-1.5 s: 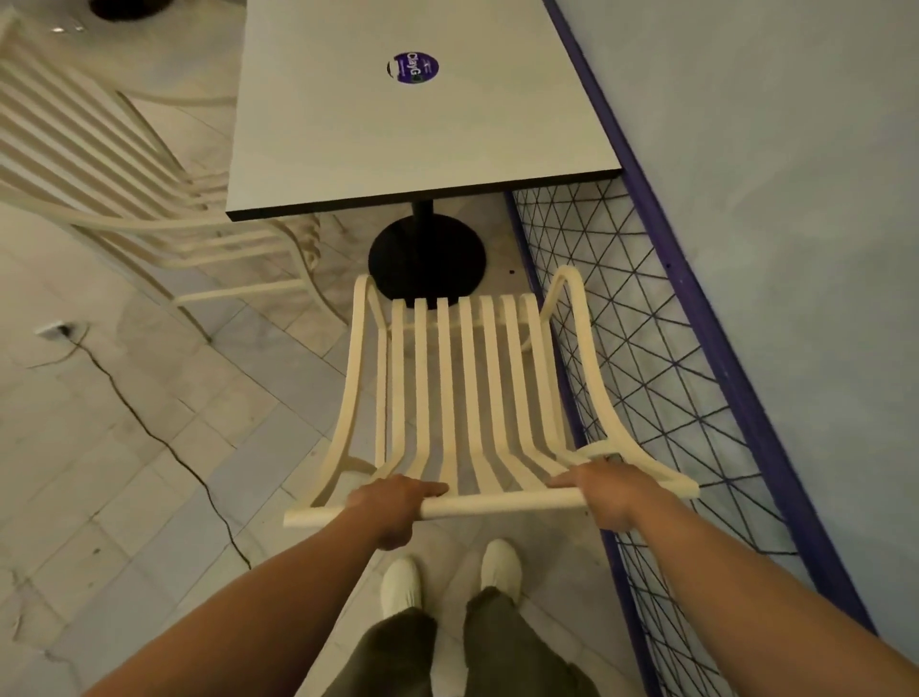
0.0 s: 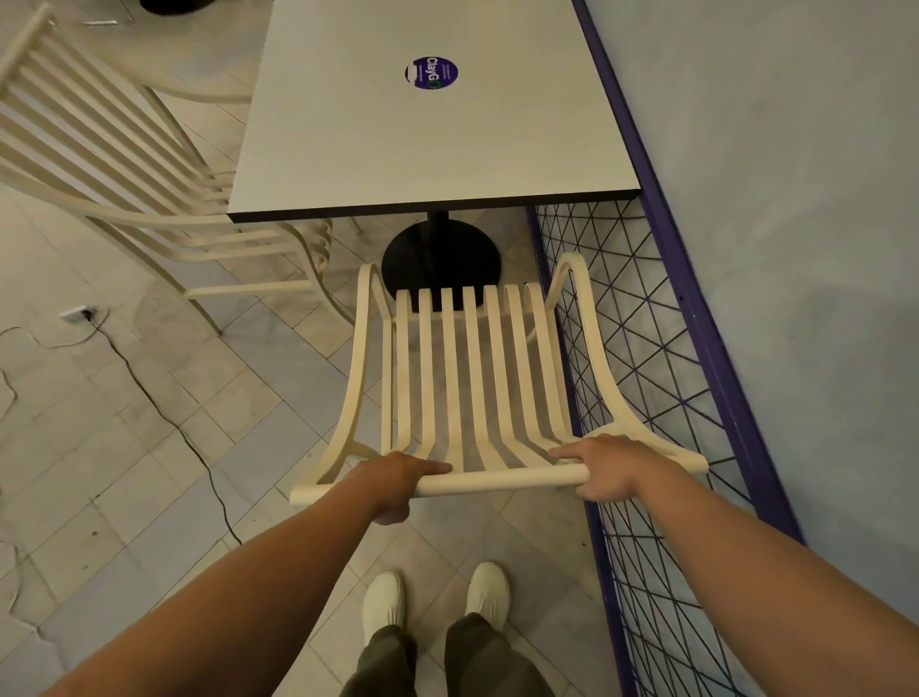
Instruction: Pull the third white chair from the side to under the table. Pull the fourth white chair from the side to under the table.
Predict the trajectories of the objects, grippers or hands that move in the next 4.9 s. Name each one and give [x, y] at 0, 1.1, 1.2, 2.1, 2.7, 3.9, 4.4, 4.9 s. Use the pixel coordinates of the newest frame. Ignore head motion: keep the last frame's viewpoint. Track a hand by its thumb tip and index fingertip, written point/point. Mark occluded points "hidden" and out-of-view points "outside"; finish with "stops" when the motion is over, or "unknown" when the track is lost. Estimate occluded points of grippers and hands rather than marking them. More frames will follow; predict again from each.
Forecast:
white slatted armchair: [477, 402] [480, 391] [479, 389] [474, 386] [245, 219] stops
left hand: [405, 508]/[449, 463] [403, 487]/[451, 448] [402, 484]/[450, 448] [438, 489]/[429, 436] [214, 479]/[207, 443] outside outside outside
right hand: [577, 490]/[545, 450] [590, 463]/[541, 435] [589, 463]/[541, 435] [485, 480]/[483, 433] [232, 445]/[251, 409] outside/[19, 227] outside outside

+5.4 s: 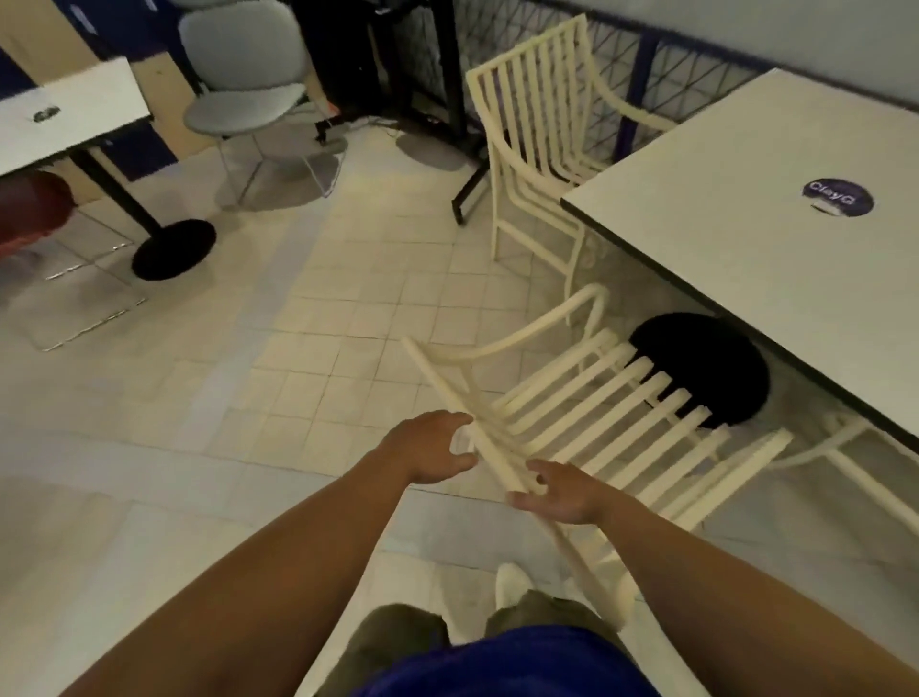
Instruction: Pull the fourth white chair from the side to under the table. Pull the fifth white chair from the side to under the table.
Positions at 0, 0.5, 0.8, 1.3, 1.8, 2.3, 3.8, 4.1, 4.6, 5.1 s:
white slatted armchair: [574, 438] [571, 439] [566, 437] [575, 430] [598, 419] [600, 418] [611, 409] [605, 376] stops
left hand: [479, 454]/[471, 411] [457, 422]/[490, 408] [443, 401]/[485, 420] [452, 385]/[494, 404] [484, 364]/[524, 381] [481, 365]/[524, 382] [499, 403]/[520, 375] [476, 388]/[491, 361] [367, 374]/[376, 356] [250, 314]/[263, 306]
right hand: [502, 493]/[525, 460] [543, 545]/[549, 519] [552, 538]/[557, 502] [561, 520]/[556, 485] [590, 495]/[585, 462] [592, 494]/[590, 462] [514, 422]/[550, 411] [494, 405]/[521, 392] [394, 367]/[421, 350] [281, 309]/[311, 298]

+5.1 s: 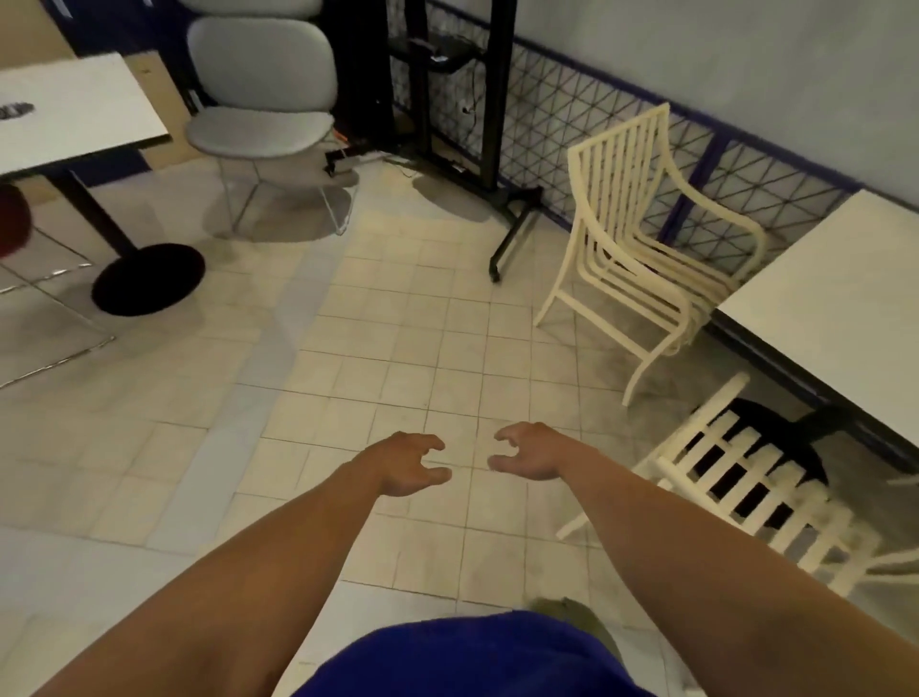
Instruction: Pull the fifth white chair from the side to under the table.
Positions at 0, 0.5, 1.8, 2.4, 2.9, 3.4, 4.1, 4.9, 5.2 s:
white slatted armchair: [653, 251] [653, 251] [653, 251] [653, 251] [653, 251] [648, 234] [646, 243] [666, 247] [682, 253]
left hand: [453, 472]/[444, 447] [393, 365]/[388, 353] [447, 148]/[455, 152] [552, 99]/[563, 105] [603, 96]/[619, 102] [622, 122]/[636, 133] [641, 127]/[638, 149] [665, 132]/[659, 153] [682, 136]/[678, 157]
right hand: [486, 463]/[498, 436] [417, 358]/[431, 346] [458, 165]/[478, 178] [549, 110]/[568, 124] [597, 101]/[616, 113] [605, 135]/[617, 145] [601, 146]/[622, 155] [627, 149]/[651, 157] [645, 154]/[664, 160]

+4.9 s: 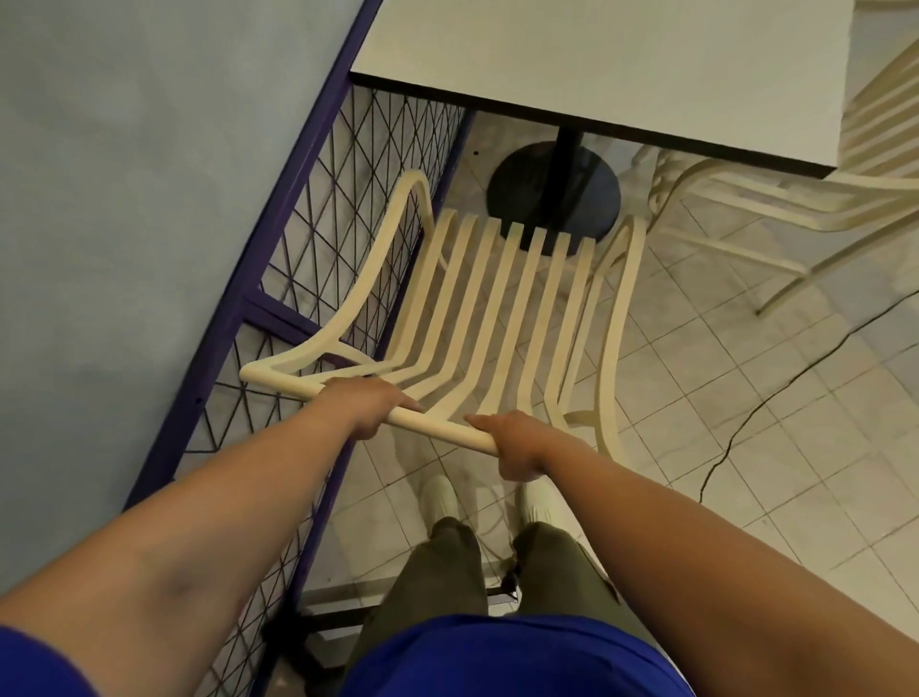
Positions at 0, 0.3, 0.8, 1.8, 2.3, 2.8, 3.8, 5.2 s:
white slatted armchair: [474, 338] [472, 315] [469, 311] [473, 297] [471, 299] [472, 296] [480, 296] [484, 292]
left hand: [365, 419]/[428, 404] [364, 376]/[423, 364] [348, 363]/[406, 346] [371, 346]/[425, 336] [364, 347]/[421, 331] [361, 341]/[421, 332] [377, 353]/[419, 326] [460, 342]/[445, 312]
right hand: [503, 465]/[465, 412] [496, 421]/[459, 382] [497, 420]/[463, 371] [526, 396]/[482, 355] [514, 399]/[478, 354] [527, 397]/[482, 353] [520, 396]/[489, 350] [496, 358]/[495, 318]

